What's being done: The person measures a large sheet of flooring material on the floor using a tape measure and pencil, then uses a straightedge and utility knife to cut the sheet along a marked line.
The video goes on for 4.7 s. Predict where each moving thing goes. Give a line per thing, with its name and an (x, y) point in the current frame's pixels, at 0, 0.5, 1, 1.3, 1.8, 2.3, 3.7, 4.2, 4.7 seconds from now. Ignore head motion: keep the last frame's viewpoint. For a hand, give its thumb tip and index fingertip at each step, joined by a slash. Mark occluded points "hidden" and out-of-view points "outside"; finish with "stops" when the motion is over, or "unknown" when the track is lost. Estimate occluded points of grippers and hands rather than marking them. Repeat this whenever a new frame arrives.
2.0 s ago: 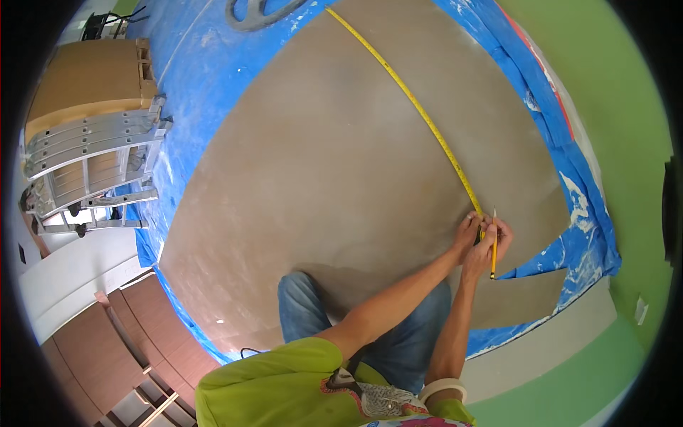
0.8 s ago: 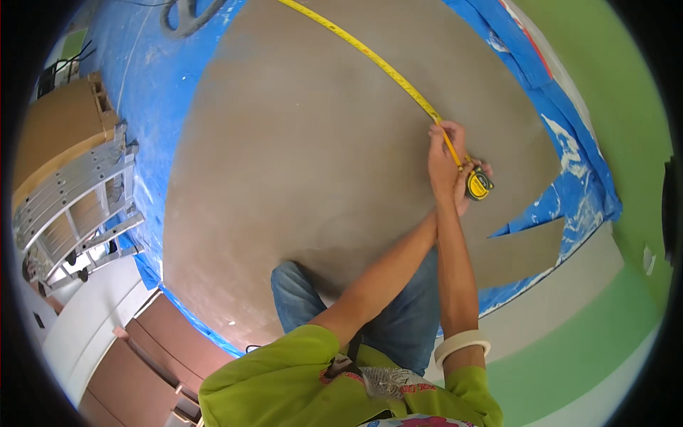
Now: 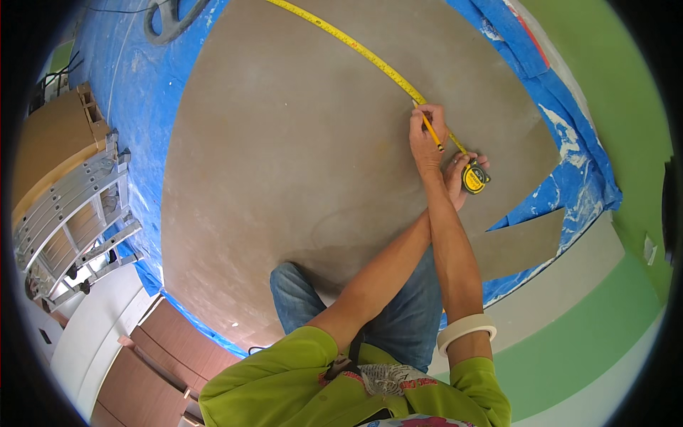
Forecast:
yellow and black tape measure: (475, 178) (474, 178) (474, 179) (474, 177) (443, 201) (274, 253) (290, 309) (272, 314) (278, 314)
yellow pencil: (429, 127) (428, 125) (426, 125) (425, 125) (463, 246) (430, 252) outside (330, 402) (300, 340)
left hand: (465, 157)/(473, 155) (465, 157)/(473, 155) (465, 157)/(472, 155) (465, 156)/(473, 155) (439, 179)/(443, 180) (265, 239)/(270, 235) (288, 309)/(287, 303) (271, 318)/(270, 306) (279, 316)/(277, 306)
right hand: (417, 112)/(421, 111) (417, 111)/(421, 109) (414, 113)/(418, 111) (413, 112)/(418, 111) (456, 219)/(458, 215) (422, 231)/(424, 225) outside (320, 396)/(318, 390) (308, 347)/(305, 341)

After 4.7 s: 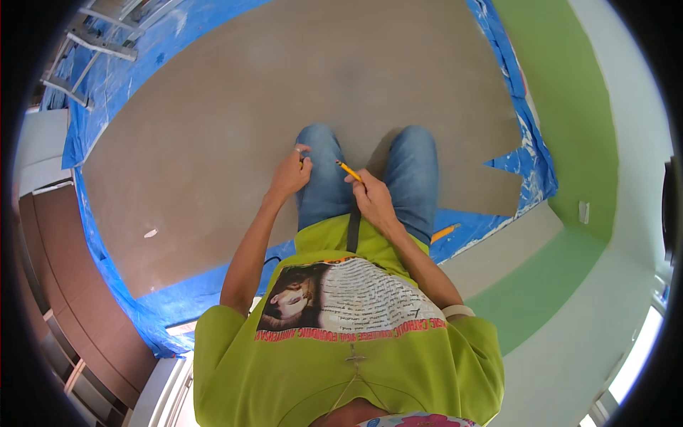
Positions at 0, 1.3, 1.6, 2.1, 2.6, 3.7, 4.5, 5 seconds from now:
yellow and black tape measure: (303, 159) (345, 145) (366, 152) (381, 153) (348, 128) (321, 117) (318, 127) (317, 130)
yellow pencil: (350, 172) (360, 149) (372, 148) (461, 115) (478, 97) (507, 79) stops
left hand: (308, 159)/(308, 150) (350, 143)/(344, 135) (374, 149)/(365, 140) (379, 150)/(373, 143) (344, 130)/(340, 134) (322, 119)/(317, 125) stops
right hand: (358, 183)/(352, 178) (359, 156)/(352, 156) (370, 159)/(365, 159) (449, 126)/(449, 130) (467, 92)/(468, 98) (500, 83)/(504, 78) (501, 79)/(505, 78) (498, 77)/(505, 75)

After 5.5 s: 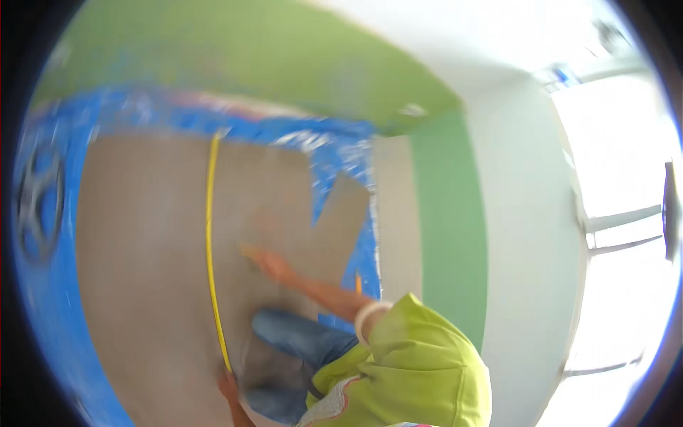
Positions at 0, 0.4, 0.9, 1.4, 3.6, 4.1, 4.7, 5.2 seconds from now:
yellow and black tape measure: (231, 376) (190, 373) (192, 386) (170, 389) (147, 382) (140, 378) (148, 382) (150, 369)
yellow pencil: (251, 253) (326, 304) (289, 257) (236, 264) (141, 219) (147, 194) (147, 188) (153, 182)
left hand: (229, 370)/(232, 373) (212, 362)/(210, 359) (216, 354)/(215, 356) (165, 388)/(171, 396) (146, 379)/(151, 383) (138, 375)/(144, 380) (146, 377)/(153, 386) (146, 366)/(152, 373)
right hand: (259, 260)/(255, 251) (324, 311)/(326, 313) (290, 264)/(287, 264) (242, 271)/(241, 270) (141, 231)/(141, 232) (154, 197)/(148, 188) (154, 192)/(150, 184) (159, 186)/(151, 178)

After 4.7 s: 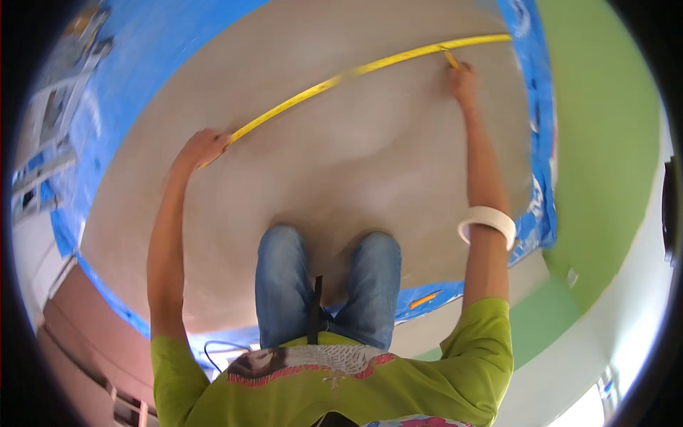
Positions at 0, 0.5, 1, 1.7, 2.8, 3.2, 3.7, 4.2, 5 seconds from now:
yellow and black tape measure: (222, 143) (240, 136) (242, 134) (258, 121) (250, 132) (251, 132) (251, 131) (251, 133) (234, 130)
yellow pencil: (450, 59) (457, 62) (456, 63) (498, 56) (269, 100) (272, 99) (272, 100) (314, 110) (300, 149)
left hand: (229, 139)/(219, 150) (243, 131)/(233, 140) (243, 130)/(232, 138) (256, 118)/(246, 129) (242, 138)/(239, 139) (245, 139)/(240, 136) (244, 140)/(241, 136) (244, 136)/(242, 135) (236, 127)/(230, 139)
right hand: (452, 69)/(454, 60) (456, 72)/(460, 59) (457, 71)/(460, 59) (492, 66)/(495, 63) (257, 113)/(261, 114) (257, 113)/(260, 114) (257, 113)/(261, 113) (293, 102)/(294, 102) (292, 145)/(281, 140)

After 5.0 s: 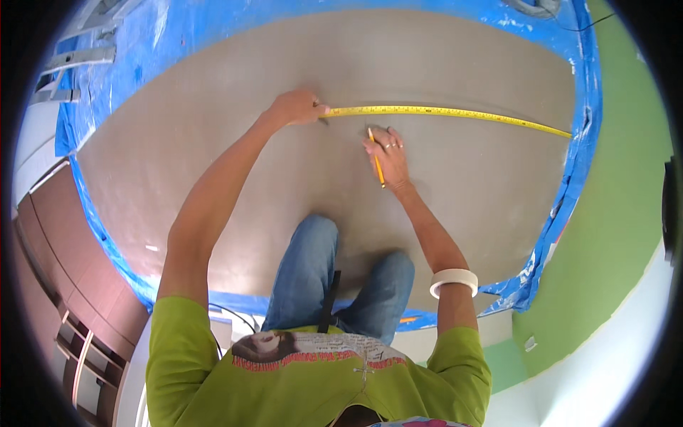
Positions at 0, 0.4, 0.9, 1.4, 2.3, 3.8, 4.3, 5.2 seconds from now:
yellow and black tape measure: (320, 110) (313, 38) (310, 16) (305, 12) (311, 18) (308, 22) (320, 30) (344, 309)
yellow pencil: (377, 158) (381, 96) (377, 97) (375, 99) outside (395, 20) (450, 223) hidden
left hand: (326, 109)/(310, 116) (318, 44)/(300, 54) (315, 25)/(295, 36) (313, 21)/(297, 27) (314, 30)/(312, 29) (309, 28)/(307, 26) (332, 27)/(323, 27) (348, 243)/(341, 225)
right hand: (370, 150)/(364, 142) (376, 85)/(375, 74) (372, 90)/(371, 79) (372, 92)/(371, 81) (340, 1)/(352, 10) (366, 4)/(372, 16) (439, 206)/(419, 195) outside

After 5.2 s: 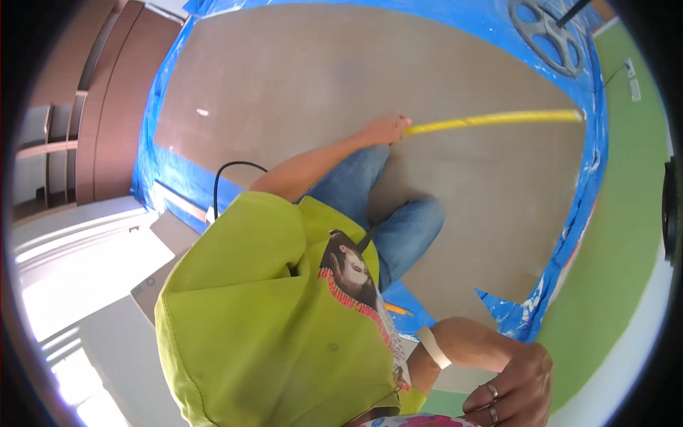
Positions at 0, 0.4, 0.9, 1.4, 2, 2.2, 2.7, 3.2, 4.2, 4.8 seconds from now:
yellow and black tape measure: (401, 130) (309, 138) (278, 186) stops
yellow pencil: hidden hidden (458, 128) (464, 151) (466, 192) (506, 238) hidden hidden hidden hidden
left hand: (409, 122)/(403, 123) (319, 136)/(317, 130) (299, 153)/(297, 140) (368, 329)/(393, 360) (330, 390)/(345, 424) (332, 347)/(359, 370) (333, 240)/(364, 214) (335, 214)/(357, 188) (209, 210)/(206, 215) (205, 209)/(207, 214)
right hand: outside outside (437, 122)/(434, 114) (451, 158)/(448, 150) (464, 197)/(466, 195) (490, 253)/(490, 246) unknown

